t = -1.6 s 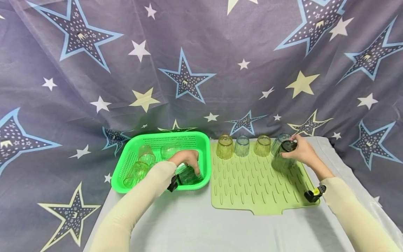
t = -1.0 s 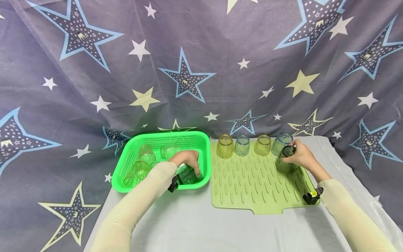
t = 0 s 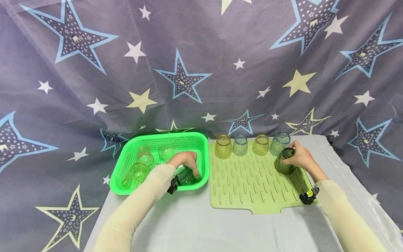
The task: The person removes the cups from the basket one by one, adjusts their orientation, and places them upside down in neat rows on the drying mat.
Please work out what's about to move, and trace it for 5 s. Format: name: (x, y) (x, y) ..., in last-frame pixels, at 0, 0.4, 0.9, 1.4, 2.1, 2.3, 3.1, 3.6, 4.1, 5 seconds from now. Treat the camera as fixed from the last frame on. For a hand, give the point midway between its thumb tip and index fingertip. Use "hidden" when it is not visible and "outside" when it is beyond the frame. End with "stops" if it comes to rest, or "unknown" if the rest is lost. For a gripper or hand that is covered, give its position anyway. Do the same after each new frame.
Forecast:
dark smoky glass tumbler: (188, 176) (188, 175) (189, 176) (189, 175) (190, 173) (189, 173) (189, 167) (189, 158) (189, 154) (195, 144)
left hand: (193, 170) (193, 170) (195, 167) (195, 166) (190, 169) (188, 168) (186, 161) (183, 154) (181, 151) (182, 143)

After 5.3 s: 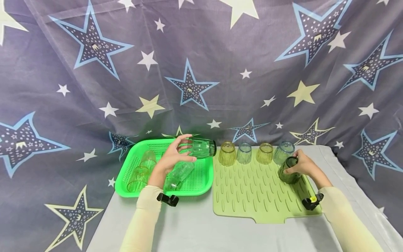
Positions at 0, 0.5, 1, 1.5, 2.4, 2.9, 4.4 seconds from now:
dark smoky glass tumbler: (202, 148) (207, 144) (217, 142) (227, 140) (231, 137) (231, 137) (244, 134)
left hand: (189, 147) (193, 143) (203, 140) (211, 138) (215, 136) (215, 136) (189, 145)
right hand: (283, 164) (279, 145) (258, 123) (240, 125) (229, 131) (230, 131) (242, 130)

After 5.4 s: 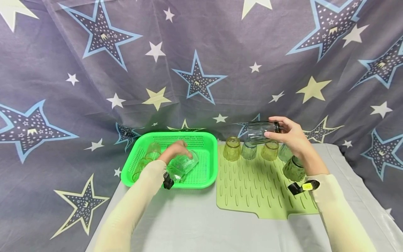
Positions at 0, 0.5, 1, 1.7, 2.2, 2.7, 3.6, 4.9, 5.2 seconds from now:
dark smoky glass tumbler: (263, 132) (267, 132) (271, 134) (276, 141) (275, 148) (274, 154) (272, 160) (272, 165) (273, 165)
left hand: (185, 151) (185, 155) (186, 156) (185, 156) stops
right hand: (261, 127) (264, 127) (267, 129) (267, 137) (268, 143) (266, 149) (264, 154) (263, 160) (263, 160)

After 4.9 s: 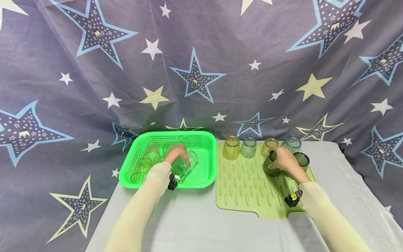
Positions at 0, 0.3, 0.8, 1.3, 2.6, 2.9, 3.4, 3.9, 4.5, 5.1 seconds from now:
clear glass tumbler: (186, 161) (186, 161) (186, 159) (189, 148) (203, 126) (207, 125) (212, 125) (217, 126) (227, 126) (232, 125)
left hand: (184, 159) (184, 159) (183, 156) (185, 144) (196, 123) (200, 123) (205, 124) (211, 125) (222, 125) (227, 124)
right hand: (262, 159) (262, 159) (262, 159) (263, 159) (262, 157) (261, 150) (253, 127) (245, 118) (235, 113) (229, 116)

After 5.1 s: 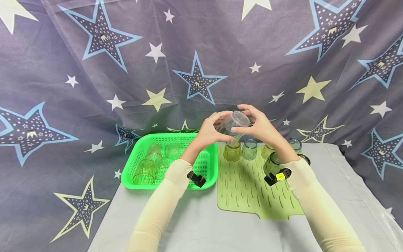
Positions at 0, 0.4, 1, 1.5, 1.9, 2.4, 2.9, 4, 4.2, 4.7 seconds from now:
clear glass tumbler: (234, 127) (234, 126) (233, 126) (236, 126) (240, 126) (247, 128) (254, 132) (256, 144) (256, 145) (256, 147)
left hand: (228, 125) (229, 125) (223, 124) (203, 123) (187, 130) (179, 139) (177, 145) (174, 150) stops
right hand: (230, 117) (230, 119) (229, 118) (232, 118) (236, 118) (242, 120) (247, 125) (249, 136) (249, 138) (248, 141)

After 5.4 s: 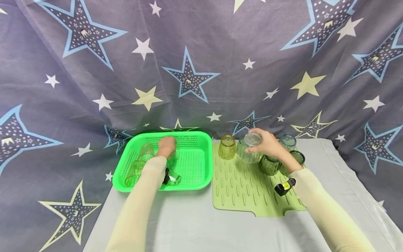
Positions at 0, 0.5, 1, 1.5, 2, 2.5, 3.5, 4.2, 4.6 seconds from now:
clear glass tumbler: (250, 148) (249, 149) (249, 151) (247, 154) (247, 158) (247, 160) stops
right hand: (242, 141) (241, 142) (240, 145) (239, 148) (239, 152) (239, 154) (240, 157) stops

